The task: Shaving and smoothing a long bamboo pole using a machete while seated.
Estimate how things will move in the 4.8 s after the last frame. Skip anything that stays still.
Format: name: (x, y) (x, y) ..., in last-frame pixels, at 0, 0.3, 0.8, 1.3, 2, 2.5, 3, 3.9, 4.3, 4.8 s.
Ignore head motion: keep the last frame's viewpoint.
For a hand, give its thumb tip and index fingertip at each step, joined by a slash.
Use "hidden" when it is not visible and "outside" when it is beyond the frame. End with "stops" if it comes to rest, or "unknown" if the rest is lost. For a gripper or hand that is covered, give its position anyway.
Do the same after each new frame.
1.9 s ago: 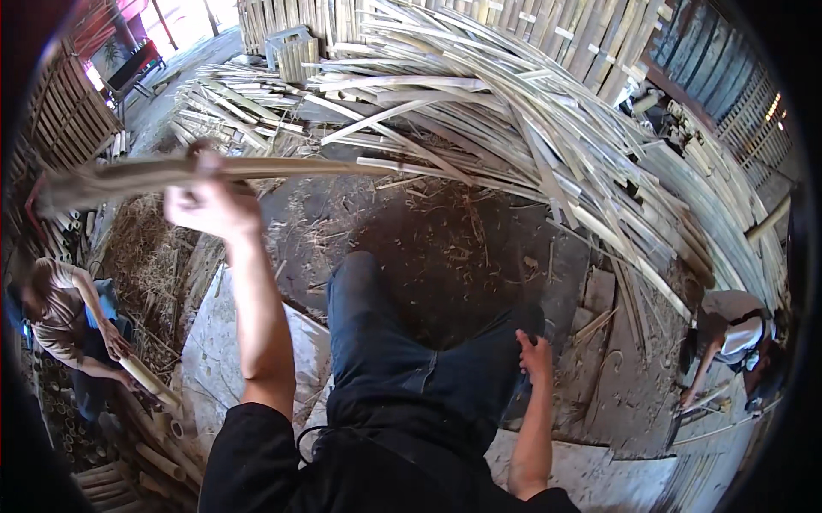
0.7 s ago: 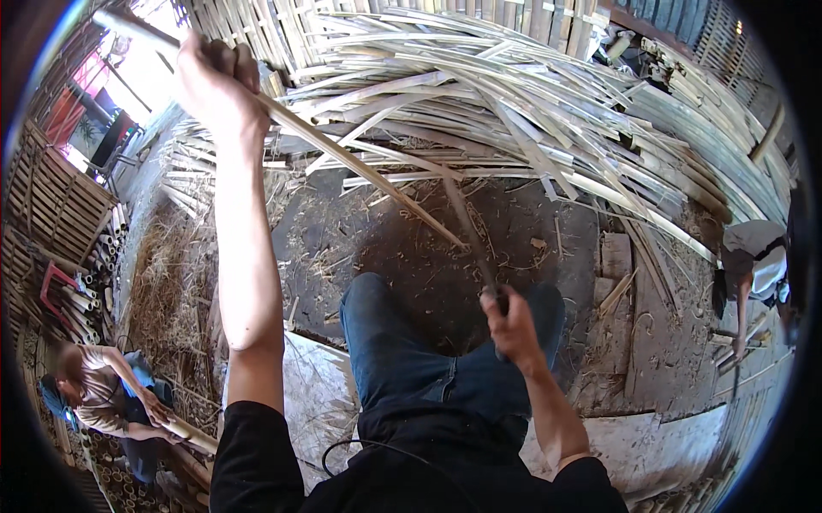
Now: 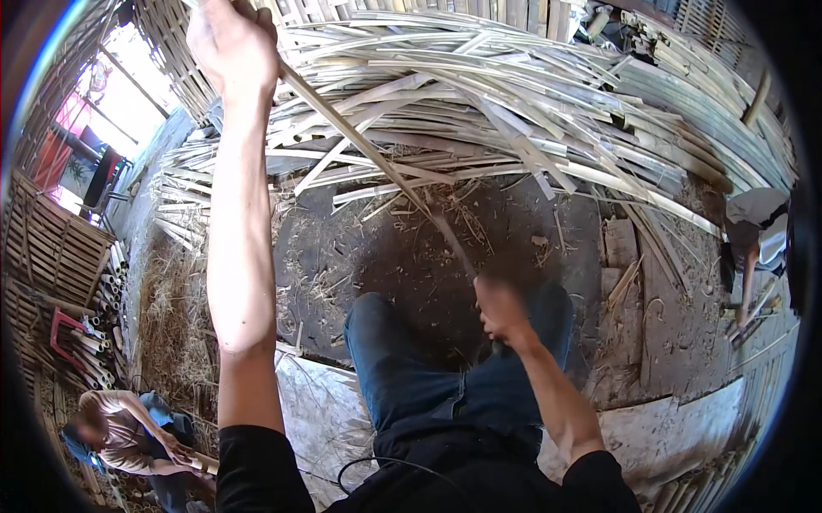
machete: (462, 256) (516, 115) (429, 282) (387, 206) (447, 206) (403, 268) (388, 250) (337, 231) (384, 243) (361, 257)
long split bamboo strip: (315, 100) (313, 109) (309, 116) (338, 110) (256, 161) (230, 192) (230, 203) (223, 226) (233, 237) (238, 232)
left hand: outside/(232, 14) outside outside/(221, 7) outside (113, 106)/(151, 115) (99, 173)/(141, 162) (104, 206)/(144, 182) (101, 248)/(140, 209) (108, 264)/(144, 222) (111, 259)/(148, 223)
right hand: (478, 272)/(479, 299) (555, 165)/(508, 204) (440, 294)/(445, 317) (422, 260)/(436, 270) (468, 264)/(473, 269) (410, 296)/(422, 295) (393, 283)/(400, 289) (357, 278)/(371, 276) (384, 266)/(399, 266) (368, 287)/(380, 281)

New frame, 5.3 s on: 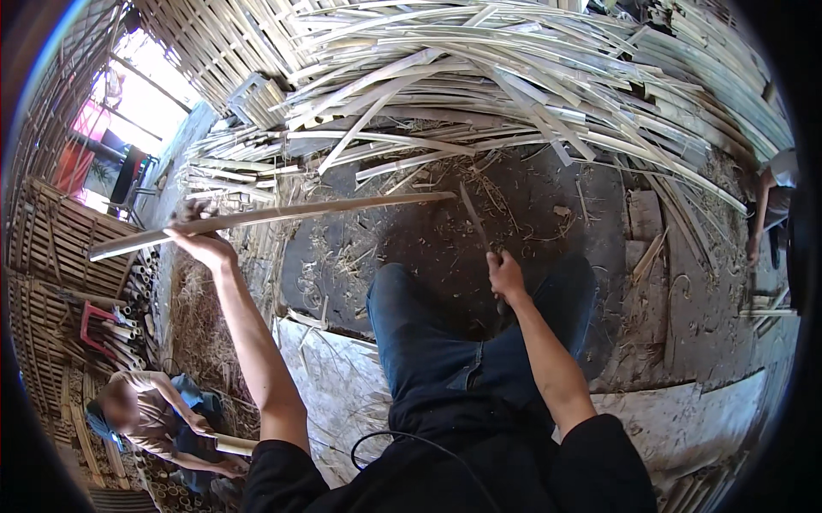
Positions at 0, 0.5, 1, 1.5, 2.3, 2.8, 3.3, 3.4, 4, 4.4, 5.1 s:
machete: (480, 233) (515, 233) (472, 217) (515, 231) (520, 239) (523, 246) (508, 231) (503, 227) (501, 231) (495, 234) (509, 232)
long split bamboo strip: (276, 213) (359, 249) hidden hidden hidden hidden hidden hidden hidden hidden hidden
long split bamboo strip: (389, 139) (389, 139) (389, 139) (389, 139) (390, 126) (381, 133) (301, 236) (254, 256) (173, 242) (205, 196) (280, 143)
left hand: (172, 228)/(186, 206) (282, 302)/(295, 293) (350, 5)/(363, 10) (446, 176)/(443, 183) (441, 146)/(423, 155) (467, 184)/(459, 179) (359, 205)/(380, 172) (307, 224)/(314, 188) (96, 282)/(114, 289) (122, 205)/(144, 199) (150, 125)/(158, 116)
right hand: (490, 253)/(497, 258) (517, 251)/(525, 255) (510, 252)/(510, 261) (518, 266)/(526, 272) (522, 273)/(522, 284) (522, 266)/(532, 273) (502, 249)/(510, 253) (502, 248)/(510, 252) (501, 251)/(511, 255) (501, 253)/(510, 255) (512, 250)/(520, 249)

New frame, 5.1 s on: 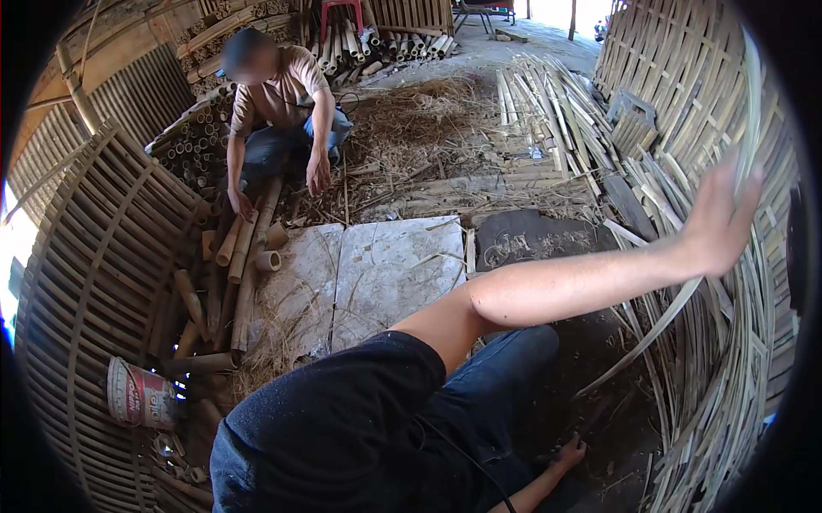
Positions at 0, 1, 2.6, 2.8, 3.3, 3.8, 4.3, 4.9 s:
machete: (591, 421) (595, 315) (580, 402) (604, 387) (627, 459) (529, 441) (586, 478) hidden
long split bamboo strip: (706, 263) (567, 216) (568, 223) (552, 225) hidden hidden hidden hidden
left hand: (744, 157)/(735, 145) (601, 76)/(611, 98) (577, 99)/(591, 127) (522, 101)/(538, 130) (748, 186)/(734, 158) (386, 263)/(373, 253) (210, 355)/(208, 359) (214, 318)/(216, 330)
right hand: (577, 429)/(576, 434) (557, 384)/(555, 389) (565, 411)/(565, 416) (575, 419)/(572, 422) (566, 484)/(561, 478) (474, 450)/(488, 446) (585, 507)/(596, 492) (647, 326)/(656, 331)

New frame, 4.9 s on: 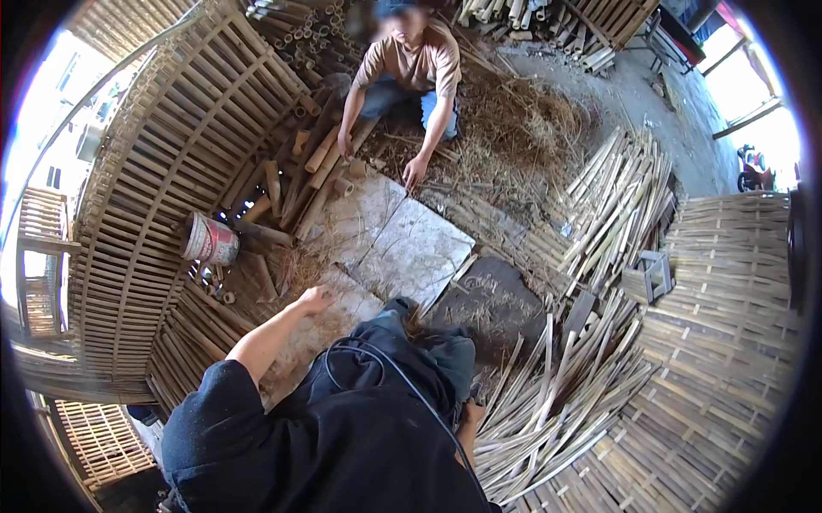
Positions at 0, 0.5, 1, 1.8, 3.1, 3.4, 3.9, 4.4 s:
machete: hidden hidden hidden hidden hidden (525, 363) (482, 389) (343, 378)
left hand: (334, 299)/(330, 297) (389, 358)/(386, 364) (421, 338)/(417, 345) (415, 289)/(407, 297) (430, 277)/(414, 286) (352, 336)/(347, 332) (383, 209)/(380, 222) (551, 197)/(541, 202)
right hand: (468, 394)/(475, 398) (544, 361)/(544, 366) (553, 363)/(556, 362) (549, 362)/(547, 364) (560, 361)/(558, 365) (529, 373)/(529, 375) (475, 390)/(472, 394) (362, 385)/(352, 388)

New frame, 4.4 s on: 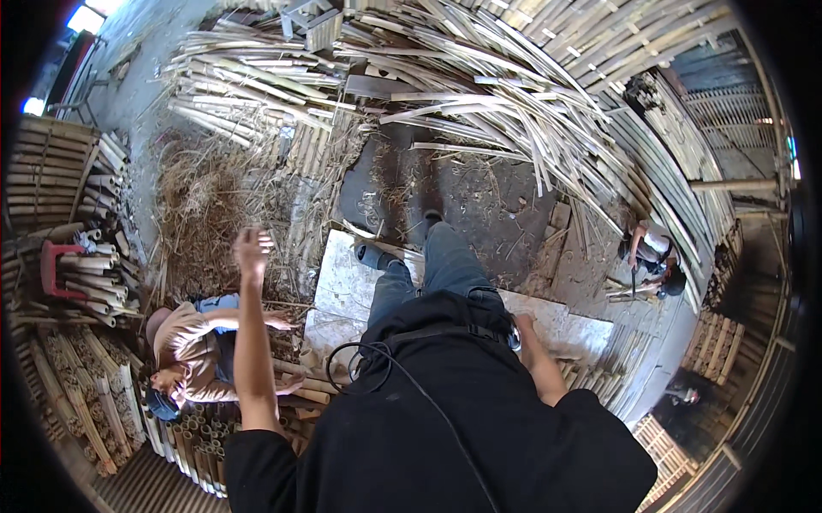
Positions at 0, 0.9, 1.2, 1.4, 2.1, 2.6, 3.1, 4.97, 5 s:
machete: (512, 336) (529, 264) (525, 233) (523, 225) (525, 207) (535, 213) (535, 216) (517, 174) (505, 182)
long split bamboo strip: (475, 150) (475, 150) (475, 150) (475, 150) (485, 151) (464, 173) (480, 195) (520, 195) (520, 195)
left hand: (265, 223)/(274, 229) (387, 314)/(384, 318) (414, 216)/(411, 216) (451, 162)/(448, 152) (448, 154)/(448, 143) (422, 172)/(425, 160) (456, 190)/(436, 178) (503, 168)/(500, 170) (503, 168)/(499, 170)
right hand: (515, 317)/(520, 323) (535, 270)/(542, 270) (530, 235)/(533, 239) (533, 234)/(535, 232) (532, 214)/(532, 212) (540, 218)/(542, 213) (528, 215)/(530, 208) (514, 203)/(506, 202) (508, 204)/(500, 203)

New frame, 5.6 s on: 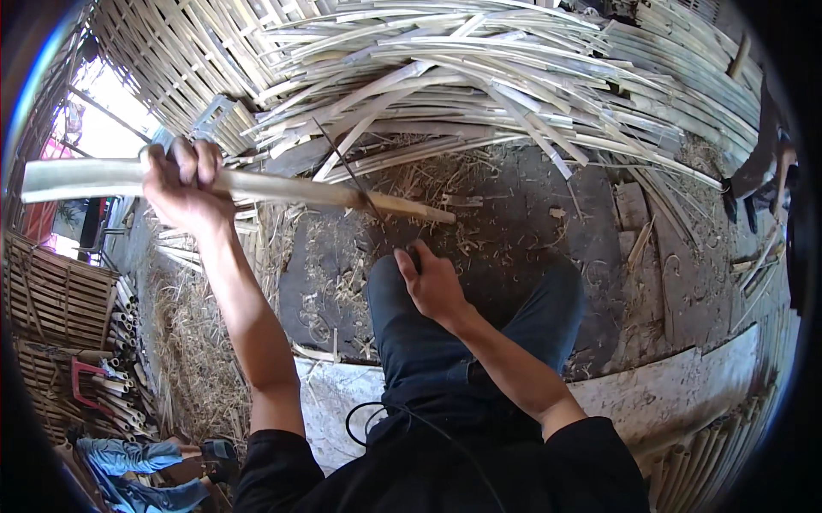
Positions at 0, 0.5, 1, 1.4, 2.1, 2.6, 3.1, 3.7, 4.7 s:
machete: (363, 196) (375, 201) (442, 229) (441, 225) (334, 220) (334, 214) (349, 229) (384, 214) (482, 113)
long split bamboo strip: (250, 186) (250, 185) (252, 195) (270, 176) (265, 177) (271, 190) (261, 214) (267, 216) (331, 118)
left hand: (146, 155)/(168, 163) (153, 150)/(174, 160) (149, 170)/(171, 178) (151, 152)/(173, 163) (139, 147)/(158, 157) (135, 180)/(152, 179) (144, 200)/(156, 202) (176, 206)/(183, 214) (240, 4)/(246, 17)
right hand: (400, 257)/(411, 250) (406, 248)/(418, 248) (447, 245)/(460, 249) (447, 250)/(458, 254) (388, 282)/(399, 277) (391, 277)/(401, 272) (369, 268)/(384, 267) (418, 256)/(434, 260) (470, 206)/(461, 224)

